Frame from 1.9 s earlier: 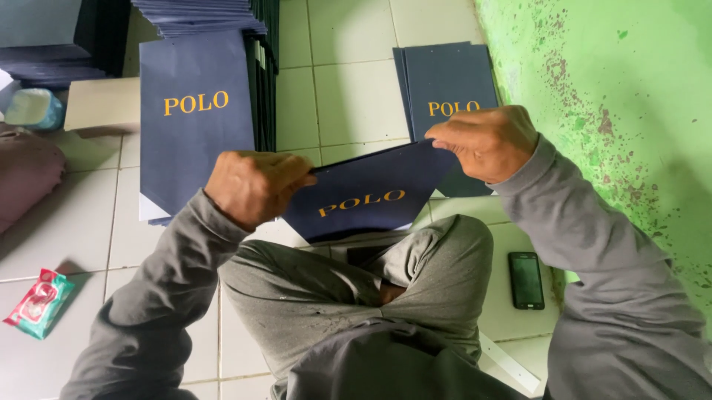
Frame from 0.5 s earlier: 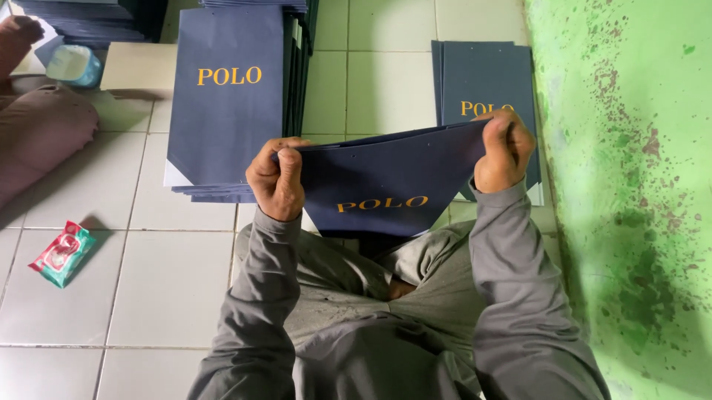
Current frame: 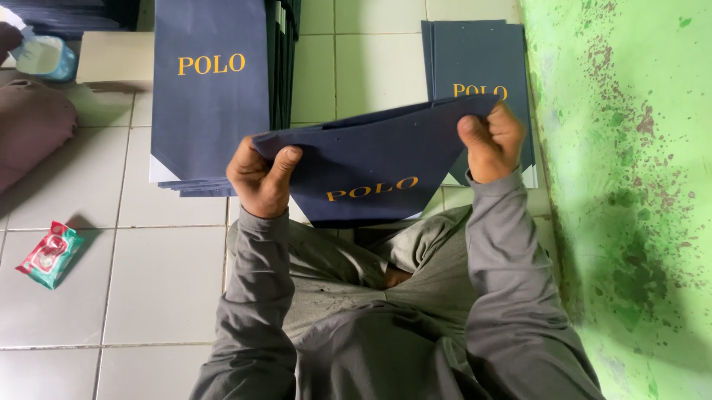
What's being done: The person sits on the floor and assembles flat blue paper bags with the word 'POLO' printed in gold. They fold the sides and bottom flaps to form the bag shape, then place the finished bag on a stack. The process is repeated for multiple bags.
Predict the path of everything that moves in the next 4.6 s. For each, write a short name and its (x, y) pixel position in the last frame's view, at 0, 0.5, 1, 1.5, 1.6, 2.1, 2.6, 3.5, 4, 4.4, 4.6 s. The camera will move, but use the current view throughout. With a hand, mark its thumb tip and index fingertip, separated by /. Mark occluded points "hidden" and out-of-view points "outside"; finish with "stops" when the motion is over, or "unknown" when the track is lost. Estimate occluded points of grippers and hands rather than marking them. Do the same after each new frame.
navy POLO paper bag: (373, 183) (367, 122) (375, 112) (369, 134) (389, 134) (418, 162) (387, 207) (250, 141) (211, 96) stops
left hand: (294, 146)/(282, 143) (322, 168)/(315, 170) (313, 139)/(315, 134) (409, 218)/(406, 193) (359, 185)/(336, 161) (334, 192)/(335, 176) (358, 222)/(346, 212) (221, 200)/(210, 193) (143, 158)/(115, 149) (192, 200)/(160, 170) (198, 209)/(167, 166)
right hand: (462, 116)/(461, 111) (424, 164)/(430, 171) (445, 142)/(448, 141) (395, 155)/(403, 146) (419, 164)/(426, 141) (458, 151)/(456, 133) (429, 220)/(442, 203) (314, 172)/(325, 147) (272, 133)/(281, 114) (264, 167)/(273, 132) (263, 201)/(273, 149)

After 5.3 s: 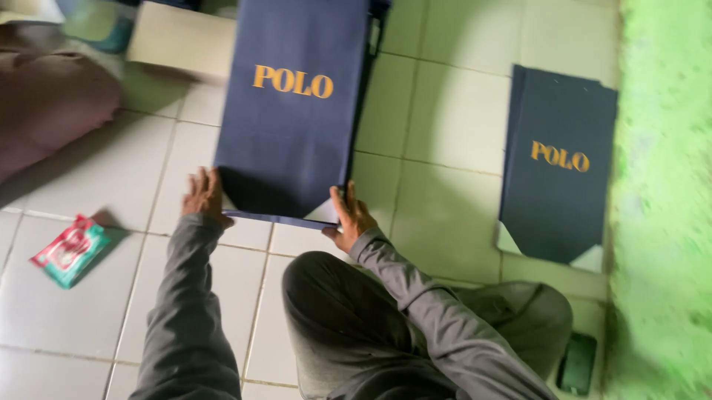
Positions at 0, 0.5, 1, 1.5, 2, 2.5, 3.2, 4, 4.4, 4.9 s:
navy POLO paper bag: (558, 170) (558, 170) (546, 169) (553, 174) (482, 214) (495, 236) (502, 277) (533, 329) (550, 350) (557, 349)
left hand: (232, 227)/(214, 167) (413, 256)/(414, 233) (473, 231)/(462, 217) (495, 225)/(482, 212) (424, 240)/(409, 230) (437, 243)/(435, 230) (446, 265)/(430, 226) (488, 343)/(500, 327) outside/(505, 386) outside
right hand: (324, 233)/(335, 188) (469, 249)/(480, 234) (558, 252)/(575, 245) (559, 246)/(563, 253) (501, 256)/(507, 235) (521, 316)/(534, 283) (644, 271)/(701, 244) (700, 361)/(710, 346) (651, 387)/(627, 370) (563, 371)/(591, 363)

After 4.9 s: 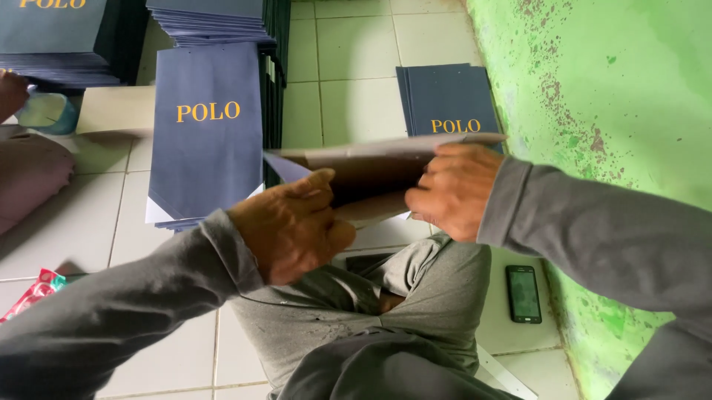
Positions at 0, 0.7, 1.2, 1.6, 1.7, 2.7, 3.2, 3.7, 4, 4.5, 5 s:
navy POLO paper bag: (373, 181) (386, 185) (392, 158) (395, 163) (392, 169) (374, 156) (371, 153) (373, 153) (371, 152) stops
left hand: (336, 223)/(324, 240) (349, 191)/(337, 183) (343, 183)/(295, 205) (327, 239)/(303, 226) (322, 221)/(297, 220) (304, 179)/(286, 192) (305, 170)/(296, 184) (302, 172)/(290, 175) (306, 171)/(301, 185) (283, 164)/(309, 148) (351, 207)/(342, 162)
right hand: (415, 220)/(433, 209) (455, 206)/(463, 208) (498, 178)/(501, 175) (480, 163)/(498, 169) (457, 154)/(483, 158) (463, 150)/(436, 137) (464, 156)/(473, 170) (453, 163)/(450, 165) (443, 163)/(422, 161) (454, 164)/(427, 161) (442, 169)/(421, 159)

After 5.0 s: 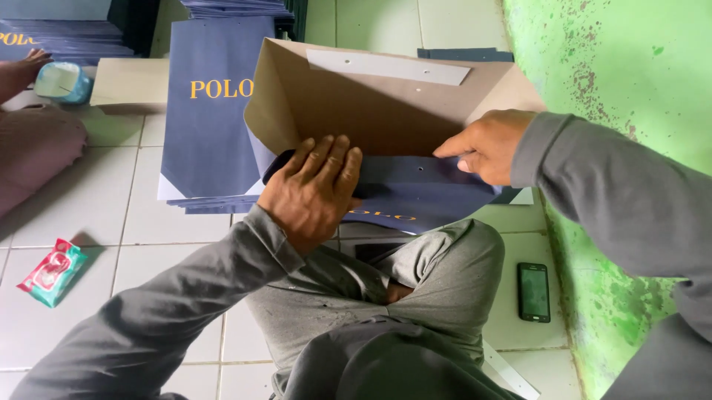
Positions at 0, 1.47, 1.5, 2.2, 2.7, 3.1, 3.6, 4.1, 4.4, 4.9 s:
navy POLO paper bag: (384, 147) (388, 148) (388, 148) (383, 141) (378, 138) (388, 139) (379, 134) (390, 137) (383, 132) (372, 160)
left hand: (363, 199)/(357, 152) (350, 190)/(352, 166) (351, 191)/(351, 166) (356, 178)/(352, 161) (359, 180)/(350, 173) (364, 177)/(364, 186) (353, 170)/(356, 180) (349, 179)/(353, 186) (389, 185)/(397, 177) (378, 216)/(368, 237)
right hand: (461, 163)/(439, 151) (505, 187)/(457, 165) (506, 184)/(456, 159) (495, 156)/(470, 138) (440, 188)/(436, 176) (406, 187)/(424, 184) (443, 184)/(459, 181) (456, 184)/(469, 181) (436, 189)/(449, 188) (466, 44)/(405, 56)

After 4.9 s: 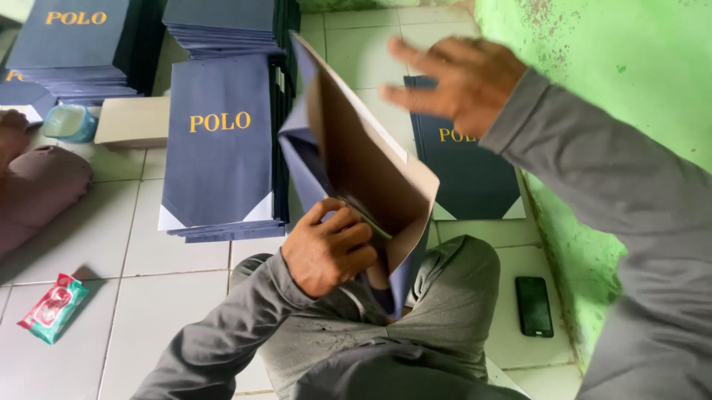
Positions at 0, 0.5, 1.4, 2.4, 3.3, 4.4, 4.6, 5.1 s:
navy POLO paper bag: (358, 183) (376, 153) (399, 174) (399, 176) (387, 170) (366, 172) (365, 180) (382, 167)
left hand: (365, 235)/(358, 256) (245, 107)/(277, 112) (339, 167)/(345, 166) (328, 173)/(312, 177) (378, 217)/(383, 194) (426, 290)/(406, 238) (428, 270)/(417, 236) (395, 239)/(395, 249)
right hand: (437, 75)/(384, 88) (434, 156)/(449, 164) (517, 186)/(483, 183) (516, 176)/(486, 169) (466, 205)/(463, 204) (447, 154)/(438, 163) (439, 122)/(441, 118) (472, 121)/(474, 112)

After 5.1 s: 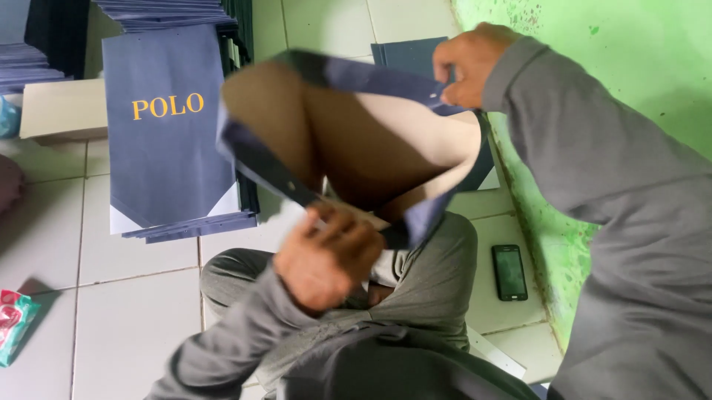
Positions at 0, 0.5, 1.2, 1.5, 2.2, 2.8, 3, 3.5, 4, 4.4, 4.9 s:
navy POLO paper bag: (350, 153) (372, 133) (374, 133) (372, 130) (362, 131) (344, 128) (352, 128) (372, 134) (377, 140) (367, 135) (367, 132)
left hand: (369, 233)/(370, 243) (367, 215)/(323, 194) (340, 197)/(349, 166) (363, 220)/(356, 167) (346, 204)/(324, 207) (386, 212)/(386, 167) (386, 203)/(375, 181) (375, 206)/(353, 214) (374, 219)/(353, 215) (383, 220)/(359, 218) (391, 216)/(377, 210)
right hand: (445, 96)/(446, 85) (474, 118)/(478, 110) (470, 197)/(471, 146) (441, 208)/(442, 149) (433, 210)/(440, 167) (398, 212)/(418, 182) (417, 184)/(415, 167) (434, 167)/(427, 174) (400, 214)/(418, 208) (406, 193)/(423, 207) (411, 195)/(414, 197)

